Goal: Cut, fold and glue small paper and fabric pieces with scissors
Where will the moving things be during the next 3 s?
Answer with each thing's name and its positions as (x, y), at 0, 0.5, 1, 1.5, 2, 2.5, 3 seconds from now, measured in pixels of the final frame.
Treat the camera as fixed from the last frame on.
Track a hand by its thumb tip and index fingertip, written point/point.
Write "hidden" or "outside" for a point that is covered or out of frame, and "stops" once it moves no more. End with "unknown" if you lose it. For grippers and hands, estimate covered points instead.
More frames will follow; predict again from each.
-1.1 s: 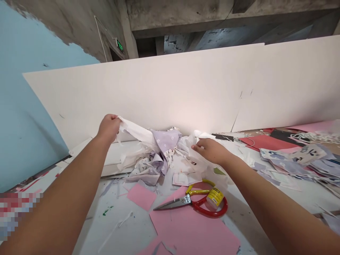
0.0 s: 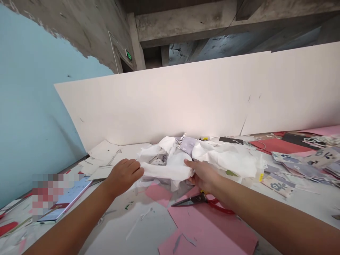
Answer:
white and lilac fabric garment: (183, 157) (188, 167) (189, 165) (182, 166) stops
small glue bottle with yellow label: (230, 197) (230, 197) (230, 197) hidden hidden hidden (246, 194)
left hand: (135, 167)/(137, 174) (148, 183)/(150, 184) (178, 185)/(177, 180) (160, 211)/(162, 187) (147, 217)/(154, 183) (143, 201)/(146, 183) (144, 198)/(145, 185)
right hand: (184, 159)/(186, 162) (198, 166)/(201, 160) (200, 171)/(202, 160) (200, 179)/(200, 170) (229, 203)/(219, 196) (221, 188)/(223, 185) (253, 203)/(234, 190)

